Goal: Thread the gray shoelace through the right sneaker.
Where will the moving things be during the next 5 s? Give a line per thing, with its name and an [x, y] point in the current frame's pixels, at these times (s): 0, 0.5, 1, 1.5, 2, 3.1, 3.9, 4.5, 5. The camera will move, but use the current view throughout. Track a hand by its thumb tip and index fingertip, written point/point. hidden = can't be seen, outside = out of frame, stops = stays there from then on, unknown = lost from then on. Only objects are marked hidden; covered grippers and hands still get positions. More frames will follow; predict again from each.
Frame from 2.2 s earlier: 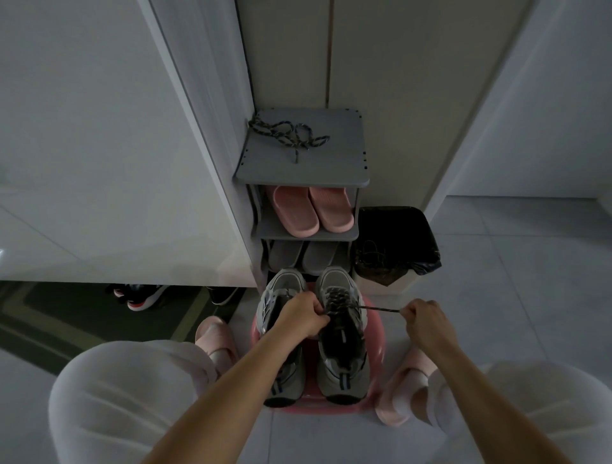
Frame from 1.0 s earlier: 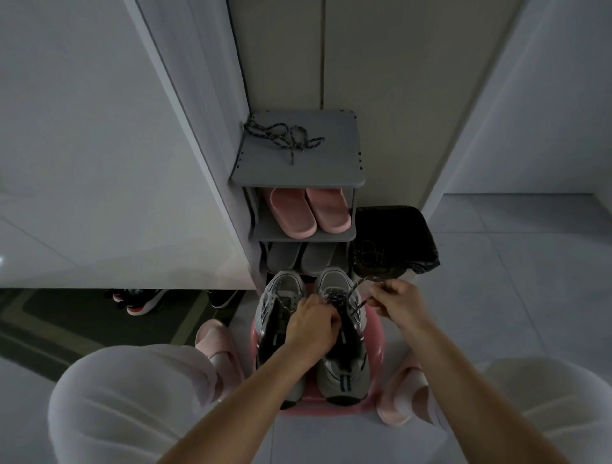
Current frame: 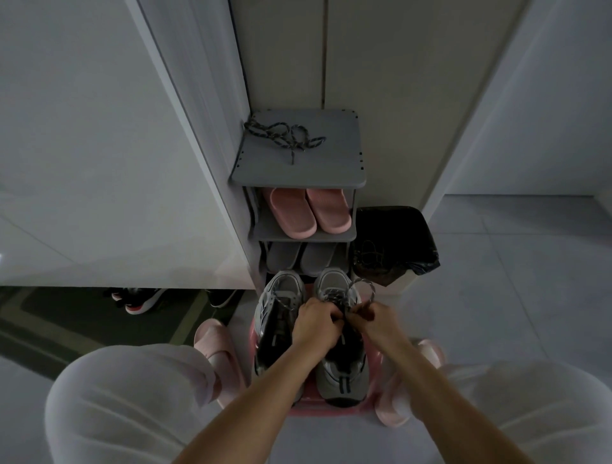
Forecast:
gray patterned shoelace: [354, 290] [345, 297] [335, 304] [333, 307] [327, 304] [327, 294] [331, 302] [332, 302] [336, 305]
left hand: [343, 318]/[342, 313] [309, 305]/[310, 313] [323, 305]/[324, 295] [314, 314]/[316, 317] [301, 321]/[304, 325] [316, 295]/[309, 304] [318, 306]/[320, 306] [322, 306]/[320, 307] [333, 317]/[311, 300]
right hand: [346, 317]/[350, 316] [349, 334]/[351, 321] [341, 328]/[352, 316] [345, 330]/[354, 319] [346, 329]/[350, 310] [333, 266]/[334, 269] [335, 316]/[333, 314] [333, 319]/[326, 312] [346, 314]/[343, 321]

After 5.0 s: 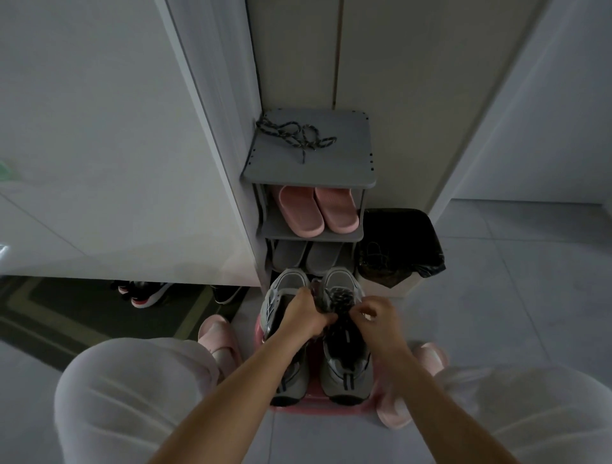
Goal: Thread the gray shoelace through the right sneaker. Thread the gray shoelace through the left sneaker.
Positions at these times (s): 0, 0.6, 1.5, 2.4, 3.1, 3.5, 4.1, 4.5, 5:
gray patterned shoelace: [296, 135] [296, 135] [296, 135] [283, 126] [298, 124] [306, 131] [349, 206] [303, 254] [304, 262]
left hand: [339, 316]/[318, 298] [336, 314]/[327, 309] [334, 311]/[326, 313] [283, 150]/[265, 137] [289, 130]/[286, 134] [296, 155]/[295, 176] [236, 251]/[231, 267] [258, 235]/[250, 229] [304, 269]/[301, 285]
right hand: [352, 313]/[350, 319] [350, 308]/[350, 299] [373, 318]/[373, 329] [285, 143]/[300, 138] [320, 106]/[320, 119] [357, 93]/[353, 116] [481, 155]/[466, 158] [353, 217]/[348, 224] [310, 244]/[309, 252]

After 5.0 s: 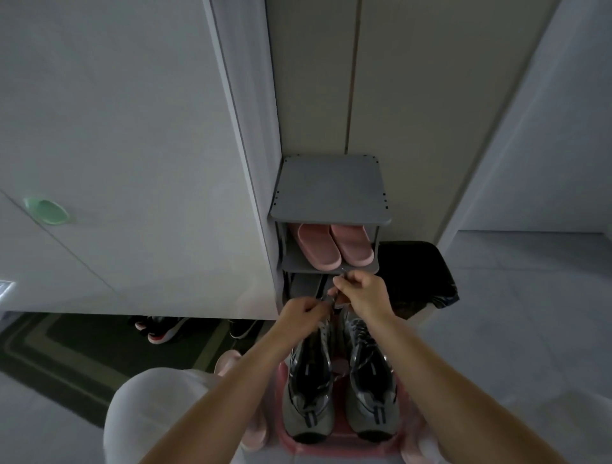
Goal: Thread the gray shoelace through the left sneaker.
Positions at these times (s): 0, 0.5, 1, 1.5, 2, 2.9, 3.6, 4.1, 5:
gray patterned shoelace: [332, 295] [330, 287] [308, 303] [324, 333] [324, 335] [323, 333] [321, 330] [311, 324] [309, 327]
left hand: [330, 301]/[328, 317] [329, 311]/[323, 320] [291, 295]/[296, 296] [315, 336]/[321, 329] [315, 328]/[322, 322] [315, 334]/[322, 338] [314, 329]/[318, 322] [307, 330]/[313, 325] [307, 325]/[305, 329]
right hand: [335, 277]/[336, 285] [314, 303]/[326, 316] [333, 313]/[332, 317] [329, 317]/[329, 321] [326, 323]/[328, 323] [324, 322]/[326, 326] [325, 326]/[325, 331] [307, 320]/[328, 333] [332, 338]/[332, 336]

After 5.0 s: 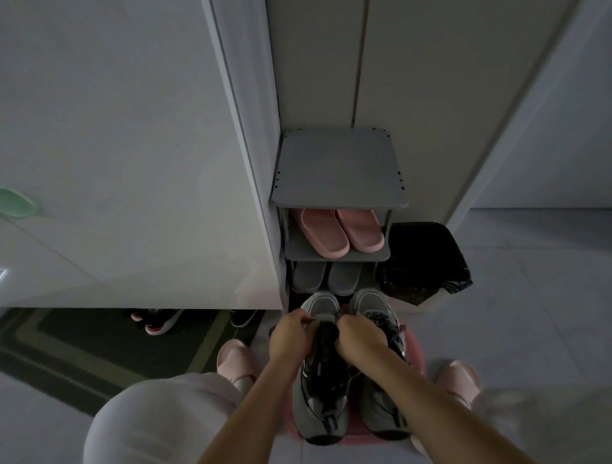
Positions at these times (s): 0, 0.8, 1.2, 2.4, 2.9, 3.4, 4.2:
gray patterned shoelace: [318, 321] [307, 327] [307, 320] [326, 319] [298, 322] [331, 322] [300, 318]
left hand: [316, 319]/[313, 323] [308, 297]/[304, 306] [304, 306]/[302, 309] [316, 313]/[315, 312] [276, 323]/[275, 328] [321, 320]/[325, 324] [276, 314]/[274, 319]
right hand: [343, 332]/[343, 329] [323, 348]/[332, 348] [339, 347]/[341, 350] [344, 324]/[340, 323] [337, 331]/[342, 345] [333, 328]/[340, 341] [333, 323]/[343, 337]

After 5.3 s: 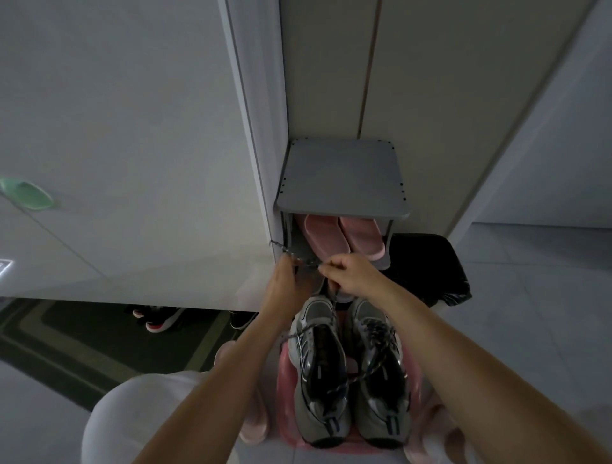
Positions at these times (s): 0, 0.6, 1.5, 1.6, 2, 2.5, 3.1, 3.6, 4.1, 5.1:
gray patterned shoelace: [308, 265] [311, 272] [317, 261] [322, 266] [316, 319] [315, 322] [315, 326] [299, 336] [297, 316] [286, 292]
left hand: [314, 271]/[305, 263] [303, 277]/[307, 270] [284, 305]/[286, 316] [302, 316]/[296, 329] [322, 332]/[309, 321] [304, 326]/[295, 332] [304, 328]/[297, 336] [286, 333]/[283, 345] [285, 290]/[292, 294] [232, 280]/[238, 287]
right hand: [319, 266]/[319, 277] [317, 268]/[318, 275] [332, 286]/[332, 290] [334, 318]/[338, 327] [334, 316]/[335, 319] [323, 319]/[335, 324] [332, 331]/[339, 333] [328, 327]/[340, 337] [305, 327]/[305, 330] [342, 308]/[338, 314]

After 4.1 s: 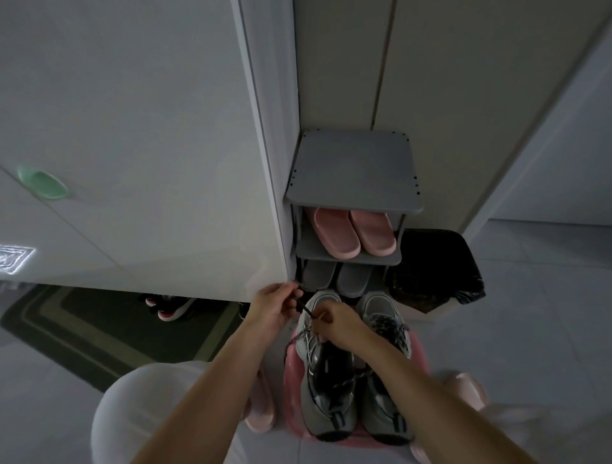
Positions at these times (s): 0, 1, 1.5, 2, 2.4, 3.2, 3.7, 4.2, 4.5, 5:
gray patterned shoelace: [305, 310] [295, 285] [300, 331] [314, 313] [316, 312] [293, 283] [295, 316] [307, 319] [306, 318] [312, 318]
left hand: [293, 283]/[300, 288] [241, 272]/[246, 279] [283, 297]/[283, 296] [309, 319]/[313, 315] [315, 313]/[316, 307] [288, 322]/[286, 334] [299, 320]/[300, 319] [311, 326]/[314, 326] [301, 311]/[301, 321] [307, 311]/[301, 316]
right hand: [313, 320]/[312, 323] [351, 303]/[346, 309] [328, 316]/[318, 302] [328, 317]/[320, 307] [323, 311]/[326, 304] [305, 251]/[303, 258] [300, 317]/[308, 318] [313, 315]/[314, 320] [314, 327]/[314, 321] [320, 322]/[315, 317]

